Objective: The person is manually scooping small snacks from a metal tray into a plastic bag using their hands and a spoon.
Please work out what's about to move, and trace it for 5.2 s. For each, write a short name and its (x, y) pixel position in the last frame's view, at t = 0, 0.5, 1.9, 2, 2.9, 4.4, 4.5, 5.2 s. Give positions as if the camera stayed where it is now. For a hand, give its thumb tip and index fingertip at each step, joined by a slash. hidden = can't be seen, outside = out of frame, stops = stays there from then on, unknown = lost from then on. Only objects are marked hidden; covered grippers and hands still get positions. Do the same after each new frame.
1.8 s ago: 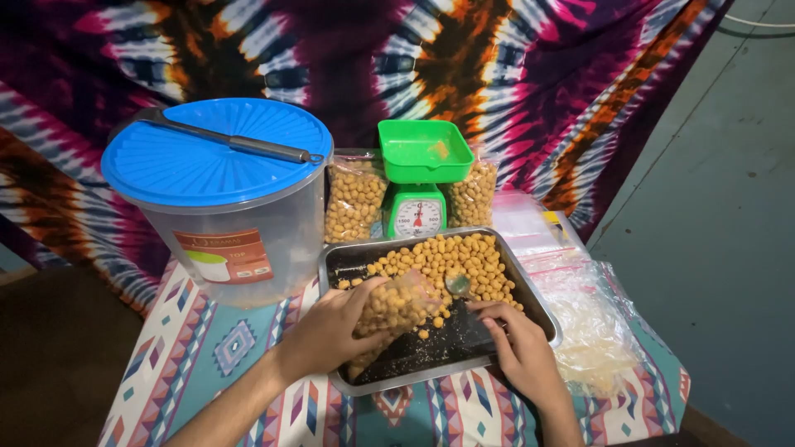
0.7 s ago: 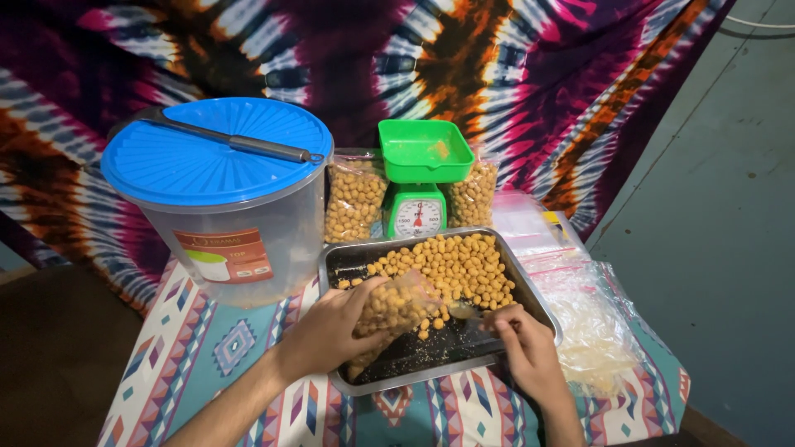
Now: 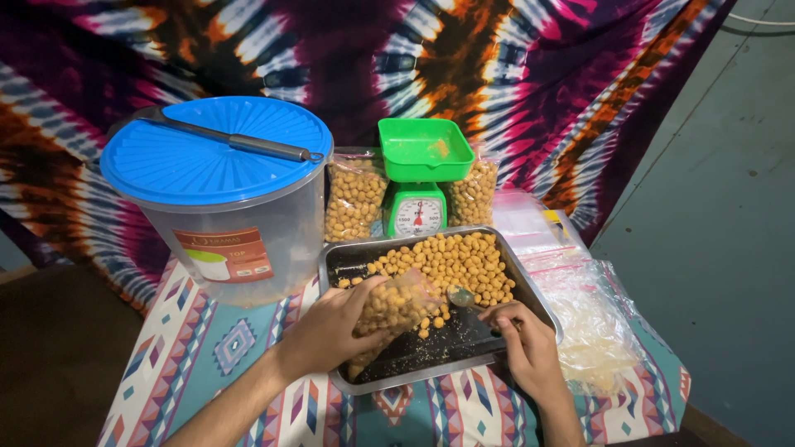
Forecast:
right hand: (503, 318)/(489, 324) (511, 320)/(501, 331) (515, 317)/(502, 326) (509, 317)/(496, 327) (499, 317)/(487, 322) (497, 319)/(488, 326) (493, 320)/(483, 321) (526, 323)/(512, 329)

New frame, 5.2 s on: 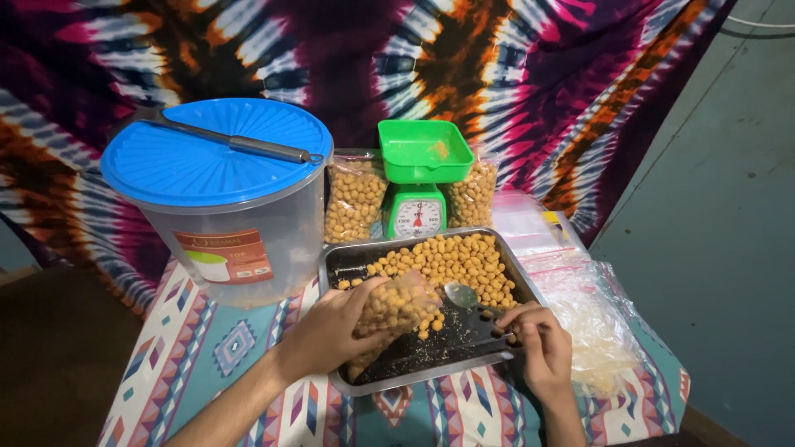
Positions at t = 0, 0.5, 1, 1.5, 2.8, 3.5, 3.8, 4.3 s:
metal spoon: (481, 305) (512, 327) (485, 305) (486, 304) (474, 312) (484, 307) (513, 310) (491, 327)
right hand: (526, 324)/(512, 329) (546, 316)/(533, 331) (513, 314)/(501, 320) (514, 315)/(501, 323) (496, 324)/(482, 327) (525, 313)/(510, 313) (567, 297)/(553, 290) (574, 289)/(580, 277)

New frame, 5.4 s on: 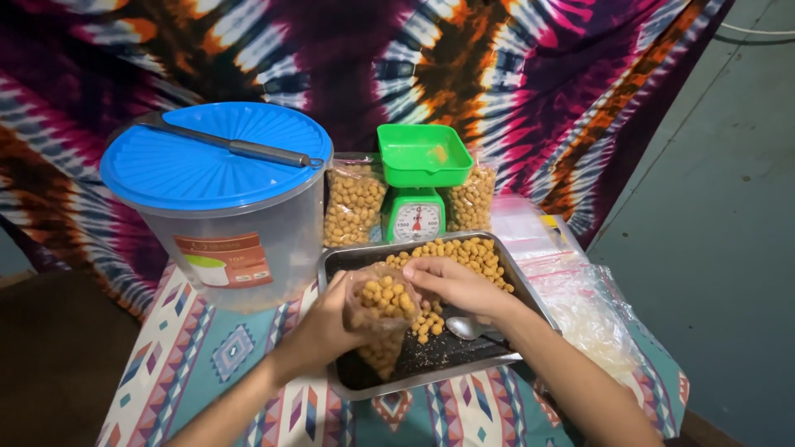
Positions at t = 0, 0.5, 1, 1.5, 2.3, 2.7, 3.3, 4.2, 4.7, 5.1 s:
left hand: (390, 335)/(379, 278) (366, 319)/(362, 282) (365, 291)/(365, 263) (360, 269)/(365, 279) (347, 276)/(370, 239) (344, 272)/(346, 277) (391, 299)/(391, 276) (387, 260)/(379, 260) (390, 260)/(383, 263) (396, 256)/(375, 257)
right hand: (404, 272)/(405, 291) (392, 284)/(394, 292) (389, 273)/(388, 261) (392, 277)/(381, 259) (393, 268)/(384, 253) (400, 264)/(384, 243) (406, 248)/(384, 231) (389, 283)/(396, 263) (407, 266)/(406, 255) (396, 265)/(400, 249)

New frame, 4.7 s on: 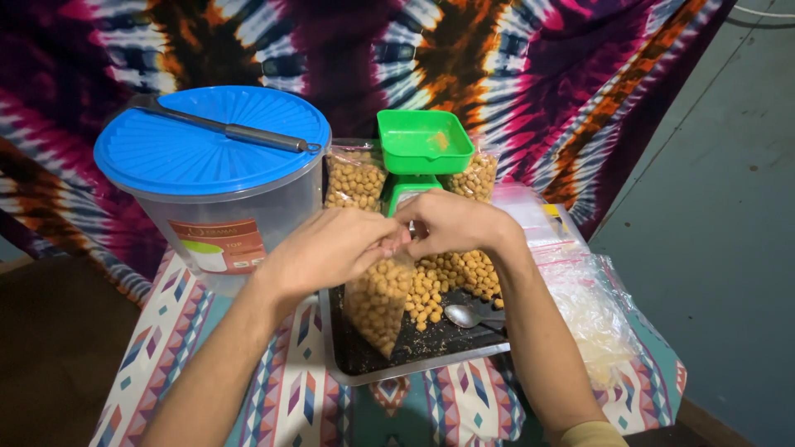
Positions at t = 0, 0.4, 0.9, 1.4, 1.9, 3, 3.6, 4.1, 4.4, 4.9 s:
clear plastic bag of snacks: (378, 299) (379, 298) (376, 292) stops
left hand: (390, 249)/(382, 251) (395, 244)/(374, 245) (369, 248)/(369, 243) (365, 233)/(362, 232) (361, 236)/(357, 237) (362, 231)/(370, 220) (387, 227)/(386, 194) (358, 222)/(373, 201) (351, 231)/(357, 216) (346, 248)/(364, 219)
right hand: (407, 254)/(406, 243) (396, 254)/(400, 238) (397, 245)/(397, 245) (400, 249)/(392, 243) (409, 242)/(397, 246) (412, 253)/(401, 255) (414, 258)/(406, 253) (392, 248)/(394, 228) (400, 238)/(401, 232) (398, 238)/(396, 227)

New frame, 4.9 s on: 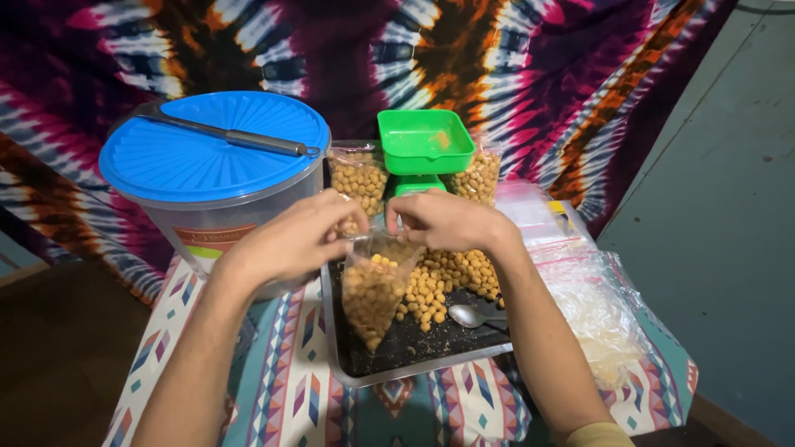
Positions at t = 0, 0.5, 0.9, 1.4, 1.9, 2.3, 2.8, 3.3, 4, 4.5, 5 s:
left hand: (346, 249)/(364, 220) (366, 242)/(358, 247) (368, 243)/(362, 249) (365, 244)/(352, 243) (364, 249)/(353, 245) (362, 232)/(356, 229) (357, 237)/(360, 228) (389, 270)/(370, 216) (396, 326)/(378, 240) (394, 328)/(375, 253) (397, 330)/(377, 255)
right hand: (399, 239)/(397, 228) (403, 238)/(399, 226) (403, 236)/(399, 226) (375, 275)/(385, 257) (374, 259)/(384, 257) (379, 264)/(396, 259) (369, 256)/(371, 257) (373, 253)/(384, 253) (428, 191)/(383, 175) (529, 326)/(539, 313) (510, 325)/(509, 311)

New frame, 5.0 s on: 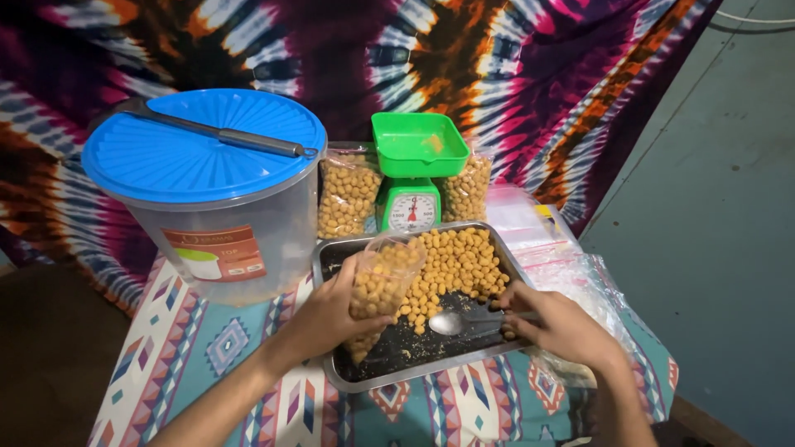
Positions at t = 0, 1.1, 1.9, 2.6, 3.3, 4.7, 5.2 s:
metal spoon: (478, 322) (437, 339) (460, 310) (481, 305) (466, 298) (476, 316) (476, 303)
left hand: (393, 333)/(372, 257) (393, 329)/(368, 260) (393, 327)/(369, 263) (392, 326)/(371, 264) (393, 328)/(375, 272) (392, 336)/(376, 279) (395, 331)/(378, 278)
right hand: (504, 326)/(503, 312) (464, 344)/(459, 352) (470, 318)/(466, 316) (492, 308)/(485, 310) (476, 310)/(470, 303) (485, 306)/(481, 307) (509, 314)/(494, 313)

